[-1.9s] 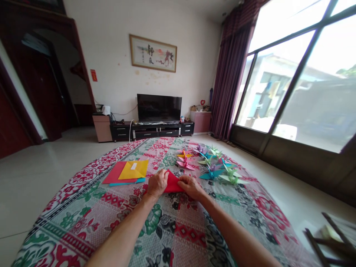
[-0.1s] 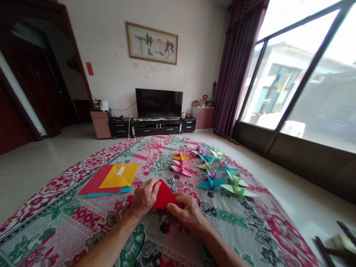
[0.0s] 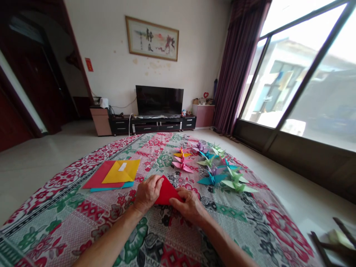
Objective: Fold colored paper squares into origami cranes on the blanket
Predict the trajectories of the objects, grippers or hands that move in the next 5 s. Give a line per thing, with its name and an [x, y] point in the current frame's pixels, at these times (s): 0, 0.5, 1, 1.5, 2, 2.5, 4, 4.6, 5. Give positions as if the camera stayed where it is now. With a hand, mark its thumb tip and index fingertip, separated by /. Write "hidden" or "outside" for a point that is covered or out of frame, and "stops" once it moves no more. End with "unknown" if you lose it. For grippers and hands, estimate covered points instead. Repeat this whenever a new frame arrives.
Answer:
red origami paper sheet: [166, 191] [167, 190] [167, 186] [165, 186] [164, 185] [166, 188] [173, 190] stops
left hand: [162, 179]/[162, 181] [161, 176]/[161, 179] [159, 174]/[159, 176] [158, 173]/[158, 175] [156, 173]/[157, 174] [159, 174]/[160, 177] [168, 178]/[166, 178] [169, 178]/[167, 180] [168, 179]/[168, 181]
right hand: [172, 199]/[178, 209] [183, 198]/[185, 206] [184, 194]/[188, 198] [183, 196]/[186, 190] [182, 196]/[184, 191] [185, 196]/[183, 195] [192, 196]/[187, 190] [191, 196]/[187, 191] [193, 196]/[191, 196]

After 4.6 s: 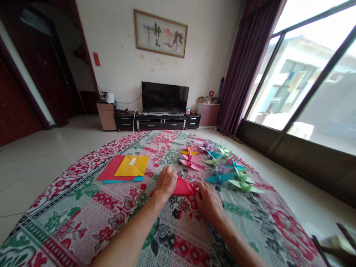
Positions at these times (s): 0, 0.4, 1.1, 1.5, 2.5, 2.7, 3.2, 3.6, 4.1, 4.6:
red origami paper sheet: [181, 186] [181, 187] [184, 188] [183, 186] [184, 186] [185, 185] [183, 185] [179, 184] [176, 183] [173, 185]
left hand: [177, 175]/[175, 177] [176, 175]/[176, 177] [181, 181]/[176, 177] [190, 184]/[177, 178] [193, 185]/[179, 179] [193, 186]/[179, 179] [190, 187]/[179, 180] [183, 188]/[176, 182] [178, 189]/[175, 184] [169, 191]/[170, 182]
right hand: [199, 193]/[194, 188] [200, 193]/[198, 193] [201, 194]/[199, 194] [202, 193]/[198, 194] [203, 190]/[202, 192] [204, 189]/[200, 187] [196, 188]/[190, 186] [191, 193]/[182, 186] [183, 188]/[180, 186] [181, 188]/[179, 186]

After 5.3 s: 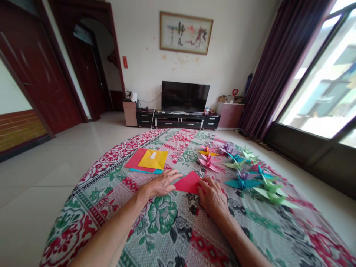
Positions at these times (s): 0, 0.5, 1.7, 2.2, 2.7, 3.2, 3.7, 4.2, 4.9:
red origami paper sheet: [187, 183] [188, 183] [191, 182] [191, 171] [189, 180] [188, 183] [192, 183] [193, 180] [194, 180]
left hand: [173, 188]/[182, 176] [166, 187]/[181, 177] [181, 180]/[187, 170] [181, 179]/[186, 178] [175, 179]/[178, 181] [169, 183]/[179, 183] [181, 196]/[191, 182] [186, 180]/[189, 168] [190, 178]/[187, 178]
right hand: [200, 187]/[197, 184] [200, 186]/[198, 183] [204, 186]/[201, 185] [211, 187]/[203, 186] [209, 194]/[197, 183] [203, 202]/[197, 199] [203, 195]/[200, 195] [203, 182]/[202, 176] [203, 182]/[200, 184]

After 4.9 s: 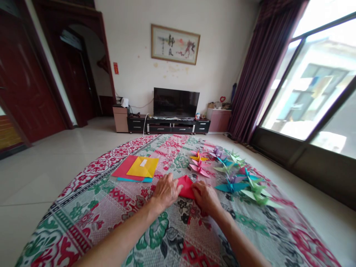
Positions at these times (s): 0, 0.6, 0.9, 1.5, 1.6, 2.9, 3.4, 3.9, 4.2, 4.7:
left hand: [181, 185]/[179, 185] [194, 203]/[190, 185] stops
right hand: [195, 188]/[192, 191] [195, 187]/[193, 186] [196, 188]/[194, 187] [196, 188]/[193, 188] [196, 188]/[193, 188] [205, 191]/[204, 192] [203, 193]/[203, 192] [203, 195]/[203, 193] [204, 195]/[201, 193] [196, 190]/[188, 183]

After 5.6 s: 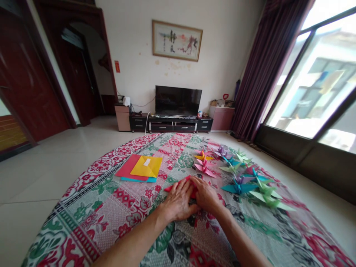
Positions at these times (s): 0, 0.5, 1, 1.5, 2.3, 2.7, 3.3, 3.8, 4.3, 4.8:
red origami paper sheet: [189, 185] [189, 187] [184, 187] [183, 186] [181, 187] [186, 186] [192, 189] stops
left hand: [200, 208]/[196, 183] [185, 193]/[188, 188] [179, 189]/[178, 187] [180, 192]/[176, 185] [162, 191]/[161, 194] [180, 184]/[182, 182] [183, 188]/[184, 184] stops
right hand: [198, 192]/[190, 178] [198, 192]/[187, 181] [189, 188]/[187, 182] [185, 190]/[188, 181] [185, 190]/[188, 181] [186, 189]/[187, 182] [207, 196]/[204, 187] [214, 197]/[207, 193] [202, 191]/[200, 189] [200, 189]/[201, 187]

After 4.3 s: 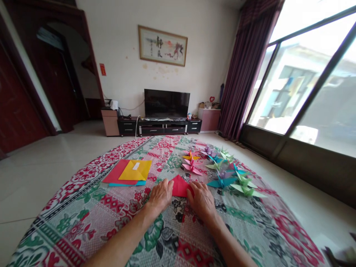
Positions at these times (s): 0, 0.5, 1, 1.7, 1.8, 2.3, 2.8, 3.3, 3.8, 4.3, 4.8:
red origami paper sheet: [179, 187] [179, 187] [179, 186] [180, 179] [179, 178] [177, 183] stops
left hand: [171, 187]/[173, 185] [171, 187]/[173, 185] [170, 187]/[173, 182] [171, 184]/[178, 183] [167, 183]/[174, 182] [161, 189]/[168, 189] [161, 189]/[167, 189] [167, 181]/[171, 170] [173, 187]/[175, 186] [174, 189]/[174, 180] [178, 195]/[174, 180]
right hand: [189, 189]/[188, 187] [187, 187]/[188, 185] [188, 190]/[186, 186] [185, 193]/[182, 186] [184, 195]/[181, 186] [185, 201]/[179, 200] [179, 206]/[176, 199] [179, 201]/[176, 201] [181, 199]/[177, 199] [185, 201]/[181, 197] [184, 204]/[181, 196]

